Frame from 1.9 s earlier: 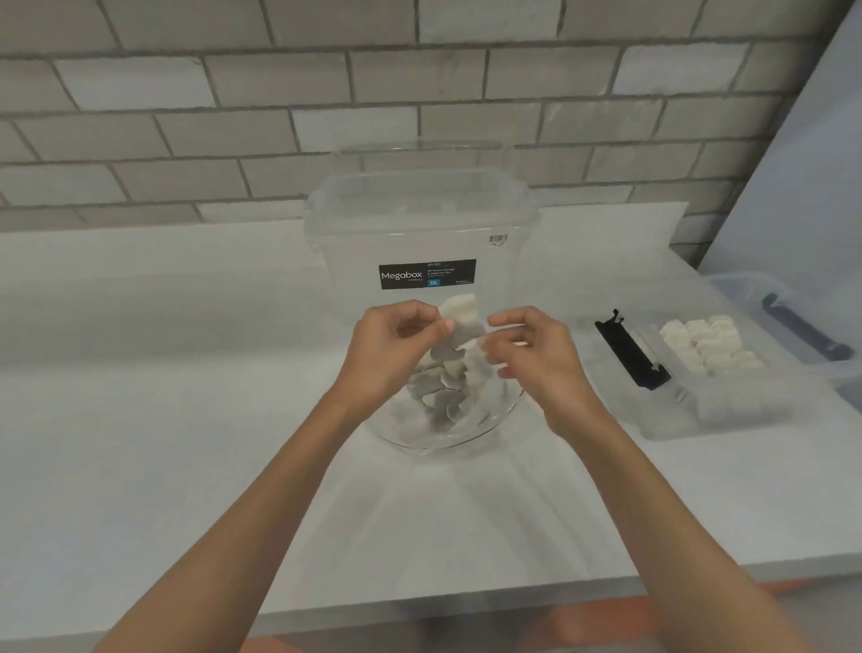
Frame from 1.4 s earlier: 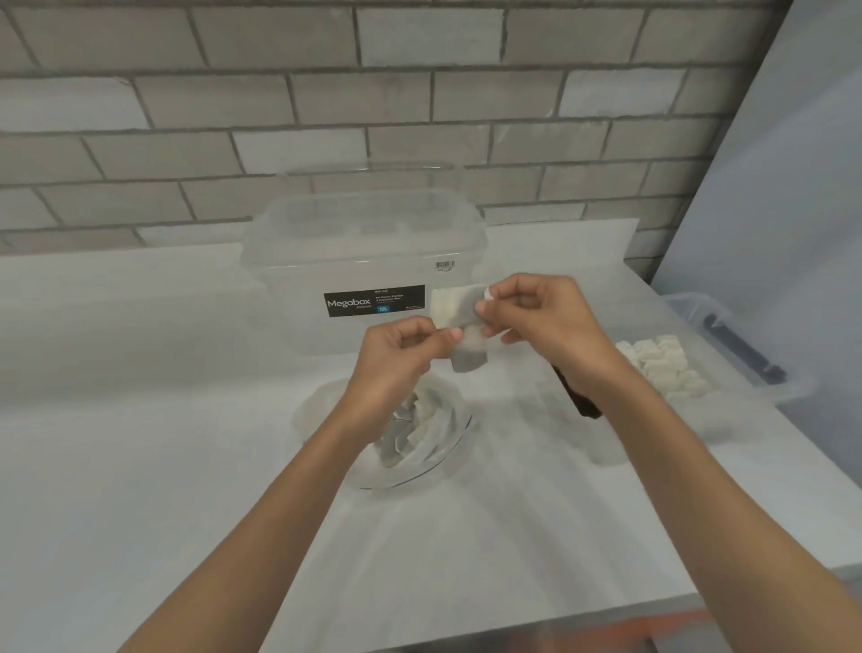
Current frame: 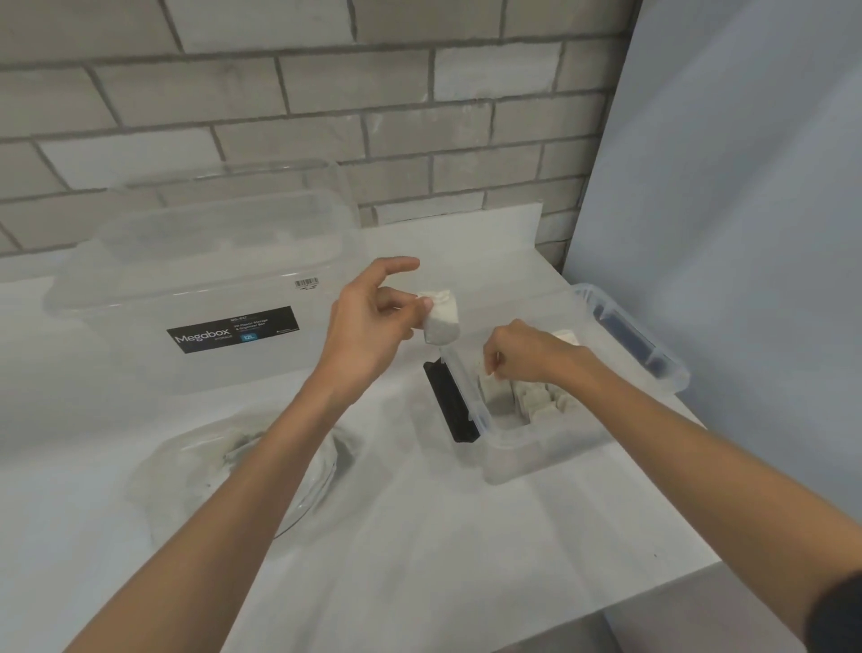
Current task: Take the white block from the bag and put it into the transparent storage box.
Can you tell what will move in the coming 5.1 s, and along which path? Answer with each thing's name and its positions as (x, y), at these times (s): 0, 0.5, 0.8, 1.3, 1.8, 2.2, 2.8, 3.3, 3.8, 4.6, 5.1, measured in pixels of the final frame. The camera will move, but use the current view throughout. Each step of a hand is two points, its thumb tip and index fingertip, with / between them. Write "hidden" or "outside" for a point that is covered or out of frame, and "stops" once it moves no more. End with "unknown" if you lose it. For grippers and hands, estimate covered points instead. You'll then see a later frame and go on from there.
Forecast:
small white sachet block: (440, 318) (476, 315) (505, 326) (504, 367) (503, 397) (498, 392) hidden hidden hidden hidden hidden
small white sachet block: hidden hidden hidden hidden hidden hidden hidden hidden hidden (163, 456) (251, 380)
small white sachet block: hidden hidden hidden hidden hidden hidden hidden hidden hidden (168, 444) (242, 408)
left hand: (423, 300)/(421, 267) (461, 299)/(459, 286) (506, 304)/(505, 308) (493, 386)/(504, 387) (491, 370)/(497, 370) (500, 327)/(489, 316) (227, 479)/(234, 470) (234, 487)/(217, 425) (214, 445)/(208, 442) (178, 461)/(196, 441) (238, 395)/(259, 396)
right hand: (502, 371)/(493, 374) (479, 300)/(476, 312) (508, 322)/(505, 323) (541, 350)/(540, 345) (545, 349)/(543, 346) (510, 320)/(502, 320) (241, 471)/(225, 480) (262, 485)/(253, 462) (260, 472)/(273, 450) (202, 432)/(197, 427) (296, 338)/(282, 341)

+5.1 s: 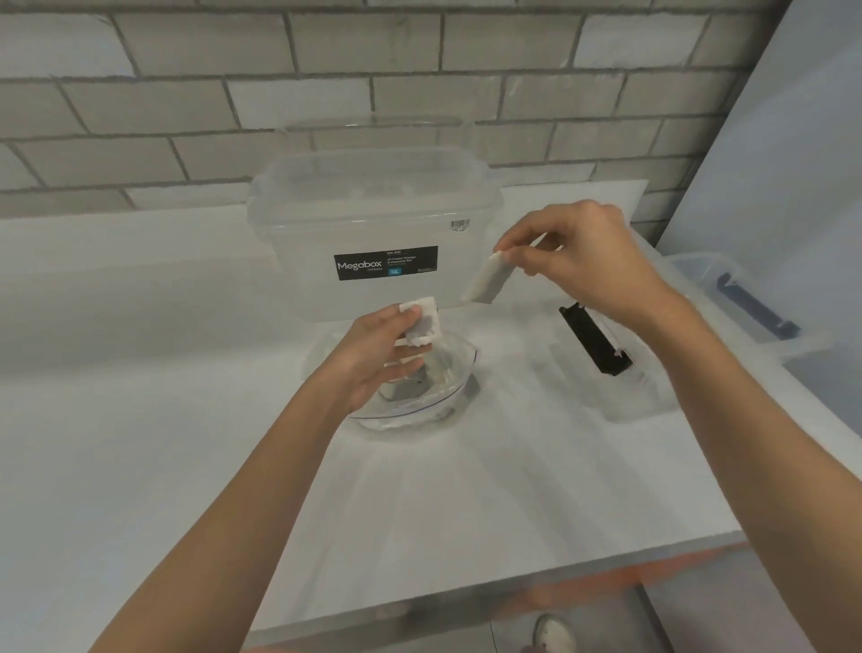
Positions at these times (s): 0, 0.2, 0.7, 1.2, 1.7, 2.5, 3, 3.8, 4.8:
small white sachet block: (488, 279) (605, 244) (639, 351) (661, 342) (661, 342) (661, 342) (661, 342) hidden hidden
small white sachet block: (420, 322) (463, 300) (537, 288) (582, 268) (616, 266) (607, 257) (632, 319) (625, 358) hidden
left hand: (420, 309)/(433, 314) (472, 292)/(477, 292) (552, 280)/(553, 281) (587, 263)/(580, 261) (617, 281)/(607, 275) (628, 270)/(617, 259) (611, 280)/(603, 265) (579, 300)/(579, 287) (406, 419)/(387, 361)
right hand: (508, 254)/(497, 255) (617, 222)/(606, 221) (634, 331)/(629, 337) (622, 266)/(616, 277) (635, 234)/(624, 227) (657, 214)/(644, 202) (649, 307)/(642, 303) (647, 335)/(635, 333) (427, 403)/(418, 377)

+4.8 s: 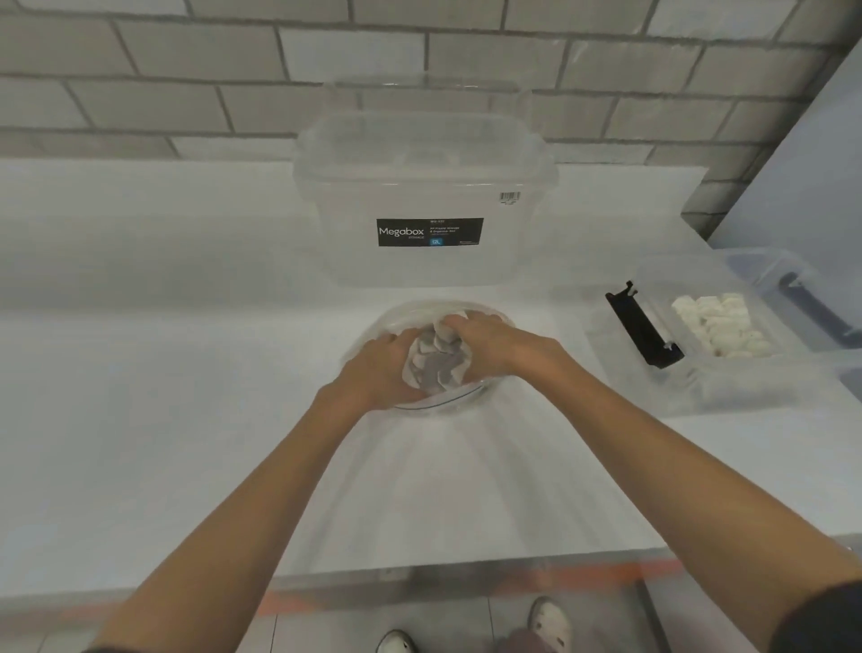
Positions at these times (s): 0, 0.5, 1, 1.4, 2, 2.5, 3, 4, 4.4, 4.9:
small white sachet block: hidden hidden (447, 327) (462, 283) (547, 263) (658, 222) (790, 221) (719, 348) stops
small white sachet block: hidden hidden (430, 323) (437, 305) (505, 272) (605, 264) (679, 239) (683, 256) (716, 244) (711, 327)
left hand: (436, 392)/(420, 332) (455, 379)/(428, 376) (430, 329)/(433, 319) (439, 298)/(429, 280) (522, 281)/(514, 262) (615, 244)/(610, 246) (678, 239)/(681, 231) (680, 252)/(665, 219) (721, 269)/(707, 244) (692, 255)/(686, 232)
right hand: (459, 378)/(451, 351) (458, 386)/(445, 340) (444, 340)/(434, 304) (458, 297)/(449, 300) (550, 261)/(534, 247) (640, 199)/(632, 201) (771, 201)/(762, 202) (717, 250)/(701, 260) (729, 253)/(734, 248) (716, 308)/(707, 305)

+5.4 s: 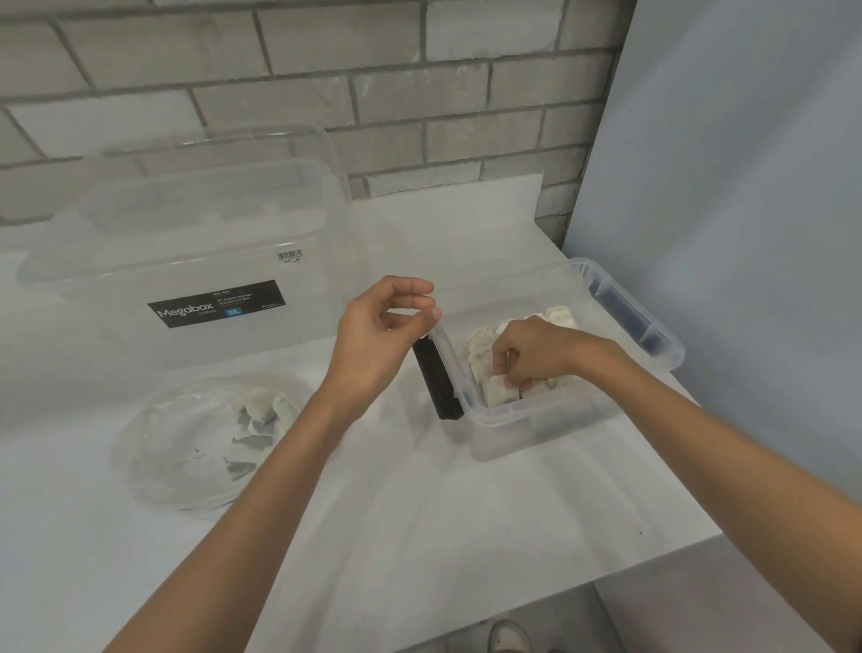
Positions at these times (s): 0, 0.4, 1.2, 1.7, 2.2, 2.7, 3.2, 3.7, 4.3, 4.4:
small white sachet block: hidden hidden hidden hidden hidden hidden (231, 424) (183, 400) (168, 378) (161, 373)
small white sachet block: hidden hidden hidden hidden hidden hidden hidden (195, 420) (231, 408) (240, 414)
left hand: (436, 309)/(432, 287) (432, 315)/(427, 296) (208, 400)/(207, 411) (238, 428)/(223, 426) (231, 425)/(238, 432) (257, 455)/(258, 431) (201, 425)/(194, 433) (184, 418)/(213, 418) (154, 381)/(167, 383) (149, 374)/(158, 380)
right hand: (514, 384)/(502, 379) (517, 383)/(504, 384) (215, 401)/(209, 408) (289, 449)/(268, 418) (279, 444)/(268, 405) (275, 435)/(267, 405) (283, 430)/(271, 405) (183, 407)/(201, 381) (242, 385)/(238, 381) (243, 390)/(237, 380)

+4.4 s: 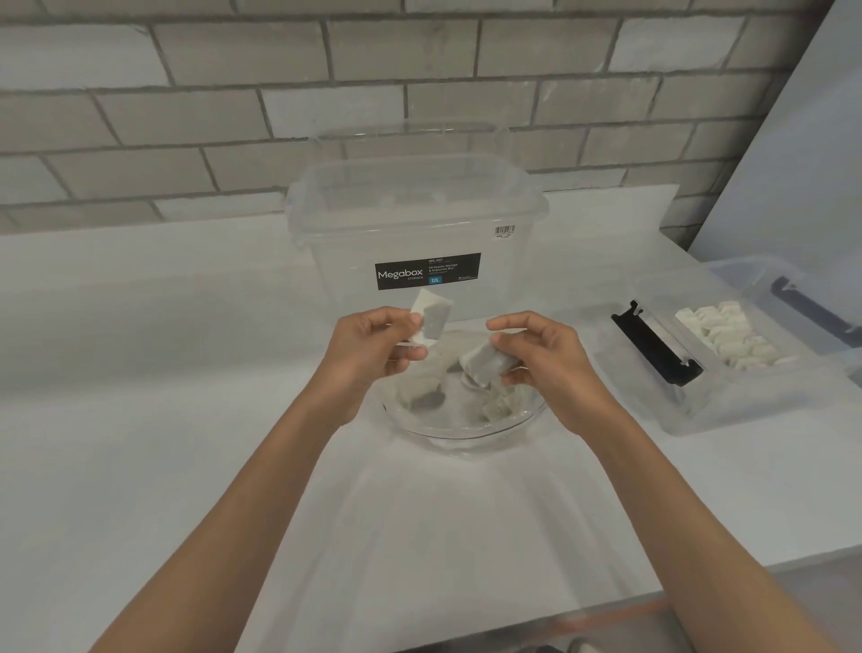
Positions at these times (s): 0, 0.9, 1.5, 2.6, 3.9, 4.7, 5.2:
small white sachet block: (430, 316) (522, 283) (703, 269) hidden hidden hidden hidden
small white sachet block: (488, 361) (531, 326) (778, 271) (842, 283) (666, 324) (642, 333) (655, 326)
left hand: (421, 316)/(425, 323) (516, 254)/(512, 249) (708, 245)/(713, 242) (843, 312)/(815, 305) (680, 265)/(675, 258) (639, 298)/(650, 295) (626, 306)/(634, 303)
right hand: (492, 339)/(486, 331) (513, 305)/(504, 311) (779, 249)/(768, 232) (851, 292)/(845, 265) (681, 304)/(661, 315) (661, 320)/(653, 323) (663, 293)/(682, 295)

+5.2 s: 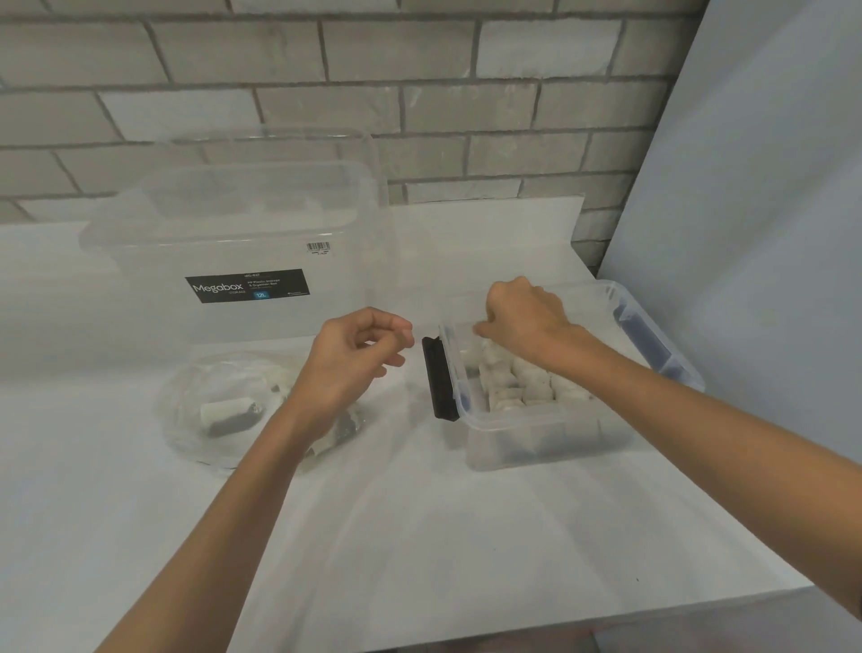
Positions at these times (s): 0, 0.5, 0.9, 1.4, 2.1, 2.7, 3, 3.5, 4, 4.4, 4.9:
small white sachet block: (230, 415) (230, 415) (230, 406) (229, 395) (170, 353) (163, 389) (165, 391) (178, 367) (265, 343) (320, 316) (394, 310)
small white sachet block: hidden hidden hidden hidden hidden hidden hidden (225, 335) (284, 281) (367, 283) (440, 300)
left hand: (399, 337)/(409, 334) (267, 342)/(275, 338) (239, 397)/(249, 388) (242, 402)/(228, 402) (169, 339)/(169, 335) (178, 355)/(182, 361) (177, 359)/(175, 358) (200, 336)/(212, 331) (276, 312)/(281, 314) (350, 282)/(347, 285) (427, 289)/(429, 290)
right hand: (481, 320)/(500, 323) (413, 271)/(413, 286) (251, 370)/(241, 388) (254, 391)/(243, 386) (201, 351)/(194, 341) (271, 383)/(284, 379) (289, 378)/(296, 365) (238, 319)/(230, 325) (312, 280)/(310, 275) (356, 329)/(358, 319) (448, 280)/(441, 270)

